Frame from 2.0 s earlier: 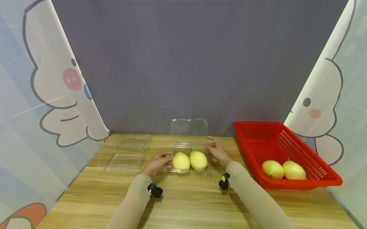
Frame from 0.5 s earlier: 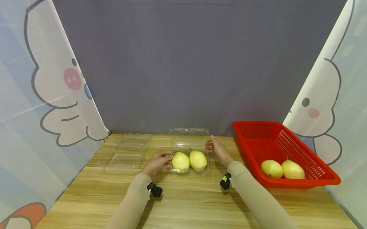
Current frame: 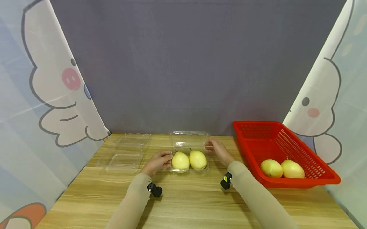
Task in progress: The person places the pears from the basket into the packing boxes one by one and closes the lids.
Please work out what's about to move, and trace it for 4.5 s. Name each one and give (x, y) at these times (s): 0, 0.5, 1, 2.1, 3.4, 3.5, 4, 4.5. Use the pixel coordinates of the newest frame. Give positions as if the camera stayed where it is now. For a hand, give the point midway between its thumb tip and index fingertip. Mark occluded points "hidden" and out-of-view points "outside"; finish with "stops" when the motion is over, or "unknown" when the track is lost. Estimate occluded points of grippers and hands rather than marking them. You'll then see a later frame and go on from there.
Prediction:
left hand: (170, 157) (171, 157) (170, 157) (169, 155) (169, 164) stops
right hand: (208, 143) (208, 145) (207, 147) (206, 149) (206, 149) (206, 150) (207, 150) (208, 156)

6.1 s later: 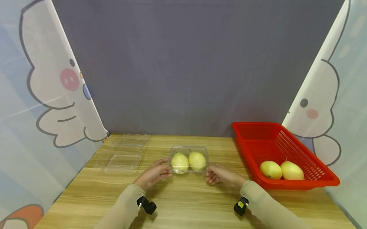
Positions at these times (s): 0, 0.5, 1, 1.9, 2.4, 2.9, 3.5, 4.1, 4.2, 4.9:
left hand: (168, 167) (168, 167) (168, 167) (168, 167) (168, 167) (168, 167) (169, 162) (175, 162) (177, 162) (179, 162)

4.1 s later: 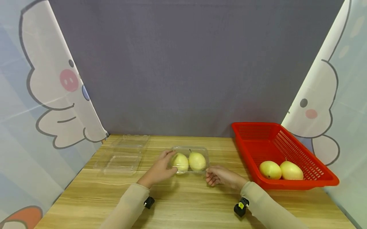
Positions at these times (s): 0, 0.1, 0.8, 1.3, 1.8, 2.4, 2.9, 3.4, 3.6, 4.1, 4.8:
clear plastic box with two pears: (189, 160) (189, 160) (189, 160) (188, 160) (188, 160) (188, 160) (192, 158) (200, 156) (203, 154) (207, 152) (210, 145)
left hand: (175, 162) (177, 163) (178, 163) (179, 162) (178, 162) (179, 163) (183, 161) (190, 158) (193, 156) (197, 154) (200, 147)
right hand: (206, 178) (206, 178) (207, 173) (206, 163) (196, 167) (196, 167) (200, 165) (208, 161) (211, 159) (215, 156) (217, 148)

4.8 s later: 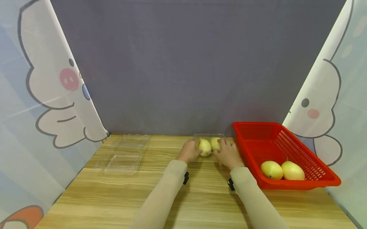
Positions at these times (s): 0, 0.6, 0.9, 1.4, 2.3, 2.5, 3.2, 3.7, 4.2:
left hand: (201, 147) (201, 143) (202, 142) (201, 142) (201, 143) (200, 144) (192, 147) (184, 148) (171, 147)
right hand: (218, 148) (219, 144) (219, 143) (219, 143) (214, 145) (212, 145) (205, 149) (194, 152) (183, 152)

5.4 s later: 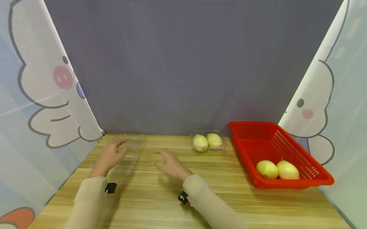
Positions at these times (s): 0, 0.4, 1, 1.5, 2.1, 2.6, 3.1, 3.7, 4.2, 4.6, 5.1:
empty clear plastic clamshell box: (120, 155) (120, 155) (120, 155) (121, 155) (125, 155) (128, 155) (133, 155) (139, 155) (144, 155) (147, 155) (153, 155)
left hand: (123, 145) (107, 146) (95, 149) (95, 153) (96, 155) (100, 156) (106, 157) (114, 157) (119, 157) (122, 158) (129, 158)
right hand: (151, 159) (140, 162) (130, 171) (129, 172) (129, 171) (132, 170) (138, 170) (148, 170) (156, 164) (158, 165) (166, 166)

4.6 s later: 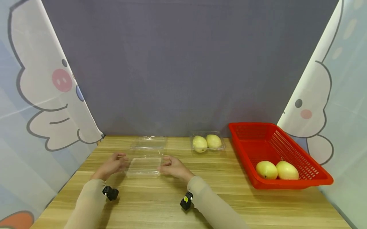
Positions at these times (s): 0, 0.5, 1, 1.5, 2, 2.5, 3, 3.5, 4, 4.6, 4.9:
empty clear plastic clamshell box: (146, 156) (152, 157) (160, 156) (165, 156) stops
left hand: (121, 160) (129, 160) (137, 160) (142, 160) stops
right hand: (158, 166) (166, 167) (174, 167) (179, 167) (184, 168) (184, 168) (184, 167) (185, 165) (194, 164) (216, 161) (233, 154)

